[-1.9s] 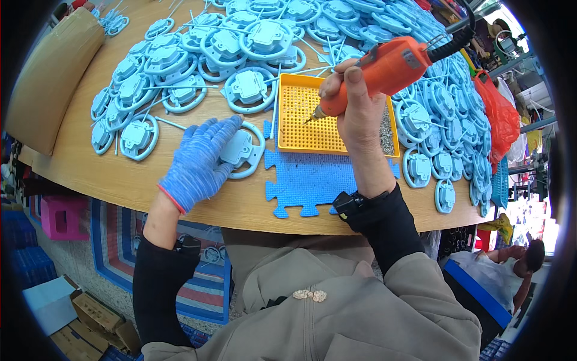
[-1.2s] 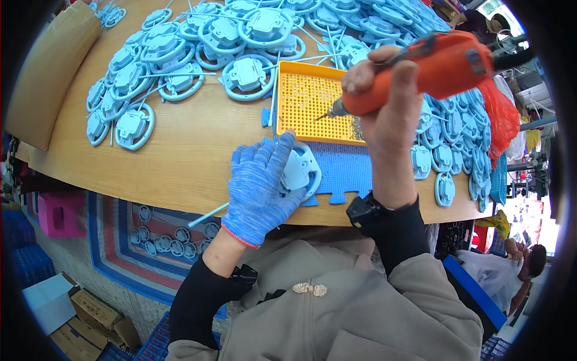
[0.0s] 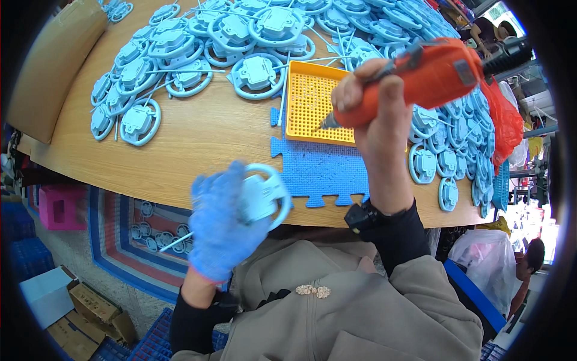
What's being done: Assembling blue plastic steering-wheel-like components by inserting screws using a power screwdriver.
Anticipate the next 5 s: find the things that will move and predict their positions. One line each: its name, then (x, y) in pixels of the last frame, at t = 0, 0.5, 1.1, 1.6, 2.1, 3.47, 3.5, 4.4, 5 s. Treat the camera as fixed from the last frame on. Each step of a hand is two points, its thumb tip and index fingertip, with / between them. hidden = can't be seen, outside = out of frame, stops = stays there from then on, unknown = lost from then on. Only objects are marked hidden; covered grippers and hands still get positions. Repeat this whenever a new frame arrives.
orange power screwdriver: (417, 79) (385, 63) (442, 106) (478, 165) (467, 160) (423, 151) (422, 150) (340, 105) (380, 125)
blue plastic steering wheel: (257, 75) (257, 75) (225, 114) (326, 183) (328, 178) (322, 180) (322, 180) (312, 191) (312, 194)
left hand: (263, 212)/(242, 163) (227, 161)/(226, 111) (230, 125)/(210, 72) (333, 206)/(348, 163) (332, 189)/(333, 175) (326, 195)/(303, 147) (327, 195)/(302, 147) (291, 185)/(290, 170) (288, 191)/(289, 169)
right hand: (394, 84)/(355, 75) (359, 65)/(334, 61) (433, 112)/(395, 88) (502, 190)/(450, 143) (487, 188)/(426, 140) (373, 184)/(351, 145) (367, 185)/(349, 146) (293, 159)/(302, 112) (354, 166)/(356, 124)

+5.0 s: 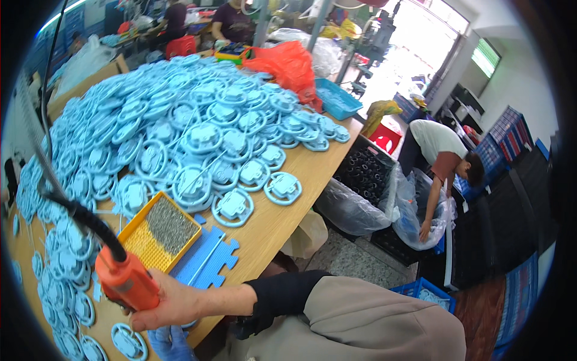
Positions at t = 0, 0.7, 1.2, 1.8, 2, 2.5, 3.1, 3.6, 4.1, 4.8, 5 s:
orange power screwdriver: (128, 282) (138, 278) (135, 284) (134, 279) (137, 283) (123, 268) (108, 232) (107, 231) (103, 235) (116, 275) (113, 282)
blue plastic steering wheel: (180, 318) (174, 307) (174, 305) (180, 299) (181, 299) (175, 313) hidden hidden hidden hidden hidden
blue plastic steering wheel: (129, 342) (129, 342) (129, 342) (129, 342) (129, 342) (129, 342) (124, 337) (141, 337) (164, 314) stops
left hand: (179, 323)/(167, 310) (186, 313)/(162, 307) (184, 312)/(169, 308) (197, 301)/(153, 293) (198, 299)/(154, 290) (193, 319)/(152, 307) (139, 336)/(104, 331) (157, 337)/(118, 329) (185, 314)/(141, 308) (184, 306)/(143, 298) (179, 305)/(140, 298)
right hand: (131, 321)/(121, 295) (148, 313)/(133, 294) (147, 307)/(131, 294) (137, 315)/(131, 292) (138, 323)/(134, 299) (128, 296)/(121, 286) (97, 253)/(100, 247) (98, 252)/(102, 248) (95, 260)/(99, 251) (119, 311)/(117, 292) (118, 322)/(117, 299)

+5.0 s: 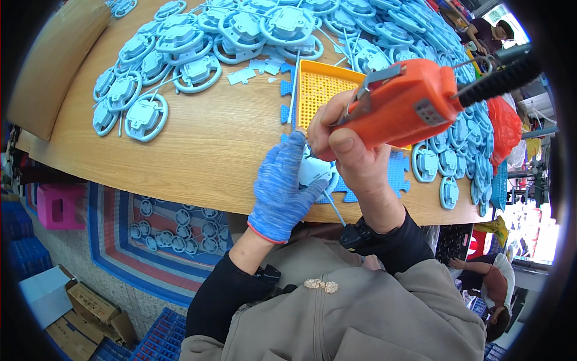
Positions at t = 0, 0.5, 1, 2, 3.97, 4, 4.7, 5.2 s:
orange power screwdriver: (397, 106) (441, 102) (441, 102) (406, 58) (481, 117) (483, 118) (450, 101) (426, 94)
blue plastic steering wheel: (313, 170) (170, 212) hidden hidden hidden hidden hidden hidden
blue plastic steering wheel: (124, 91) (124, 91) (137, 91) (329, 178) stops
blue plastic steering wheel: hidden hidden hidden (304, 51) (237, 117) stops
left hand: (325, 177)/(300, 132) (208, 213)/(166, 189) (138, 90)/(128, 74) (306, 61)/(318, 29) (337, 126)/(339, 121) (339, 129)/(341, 123) (326, 185)/(322, 146) (334, 195)/(324, 151)
right hand: (337, 139)/(329, 114) (440, 115)/(397, 91) (436, 112)/(403, 91) (380, 53)/(370, 50) (479, 121)/(445, 92) (480, 122)/(446, 92) (438, 103)/(411, 85) (409, 95)/(389, 81)

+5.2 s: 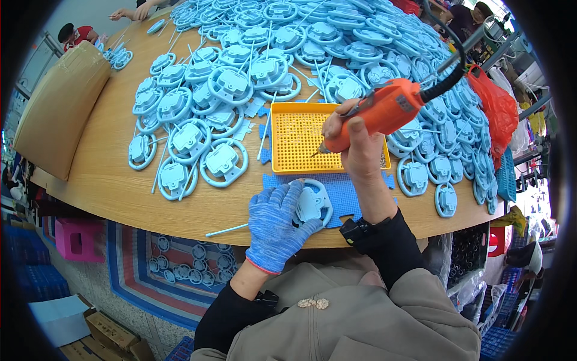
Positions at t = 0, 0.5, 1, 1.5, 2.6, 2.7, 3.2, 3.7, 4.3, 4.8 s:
orange power screwdriver: (379, 113) (416, 126) (424, 131) (422, 133) (447, 146) (449, 148) (444, 163) (404, 168) (394, 175) (399, 166)
left hand: (315, 221)/(299, 183) (307, 181)/(307, 162) (303, 181)/(307, 169) (303, 181)/(304, 168) (317, 196)/(321, 185) (317, 198)/(321, 186) (319, 210)/(315, 187) (321, 219)/(302, 174) (320, 217)/(306, 174) (323, 219)/(306, 180)
right hand: (355, 120)/(343, 109) (434, 141)/(379, 114) (439, 151)/(383, 119) (426, 153)/(376, 121) (471, 171)/(412, 133) (472, 175)/(412, 136) (467, 204)/(396, 160) (384, 204)/(348, 167) (349, 211)/(338, 173) (379, 200)/(347, 162)

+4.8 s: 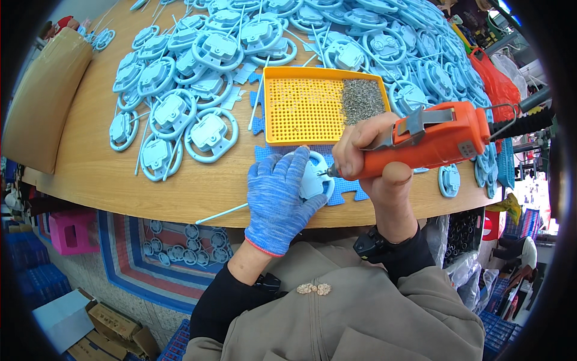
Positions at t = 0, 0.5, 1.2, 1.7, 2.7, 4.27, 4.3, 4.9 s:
orange power screwdriver: (422, 140) (406, 135) (386, 56) (374, 66) (435, 126) (365, 53) stops
blue plastic steering wheel: (211, 134) (211, 134) (214, 132) (238, 159) (293, 186) hidden hidden hidden
blue plastic steering wheel: (172, 113) (172, 113) (172, 113) (172, 113) (172, 113) (171, 114) (174, 113) (233, 163)
left hand: (323, 196)/(303, 153) (320, 191)/(306, 149) (218, 151)/(205, 107) (240, 179)/(207, 127) (306, 189)/(306, 166) (176, 130)/(158, 92) (177, 126)/(161, 89) (245, 182)/(222, 131)
right hand: (400, 180)/(357, 132) (358, 178)/(339, 143) (367, 56)/(342, 51) (351, 83)/(325, 71) (472, 173)/(376, 121) (331, 54)/(322, 53) (329, 53)/(322, 52) (336, 55)/(321, 53)

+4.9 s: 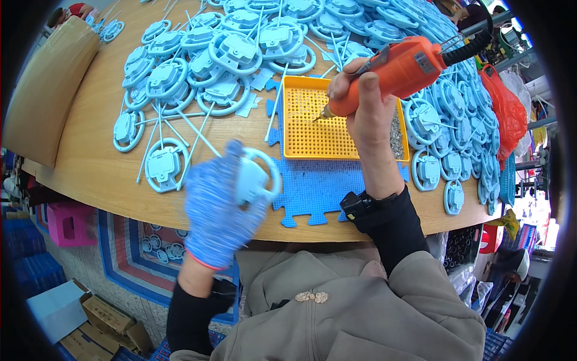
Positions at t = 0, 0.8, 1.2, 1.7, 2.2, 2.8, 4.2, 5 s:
orange power screwdriver: (392, 74) (406, 196) (393, 165) (391, 75) (386, 74) (322, 148) (385, 65) (382, 67)
blue plastic steering wheel: (250, 179) (290, 194) (276, 202) hidden hidden hidden hidden hidden
blue plastic steering wheel: (166, 164) (166, 164) (166, 164) (164, 165) (203, 178) (240, 182) hidden hidden
blue plastic steering wheel: (224, 93) (224, 93) (224, 93) (224, 93) (224, 93) (224, 93) (231, 100) (235, 152)
left hand: (259, 195)/(239, 143) (306, 199)/(289, 158) (298, 210)/(277, 174) (158, 177)/(130, 152) (201, 196)/(179, 159) (255, 200)/(230, 154) (241, 120)/(214, 73) (208, 185)/(197, 157)
right hand: (367, 77)/(348, 70) (348, 244)/(332, 183) (378, 211)/(332, 165) (365, 72)/(344, 70) (359, 76)/(339, 70) (265, 210)/(243, 149) (352, 66)/(339, 62) (347, 66)/(341, 70)

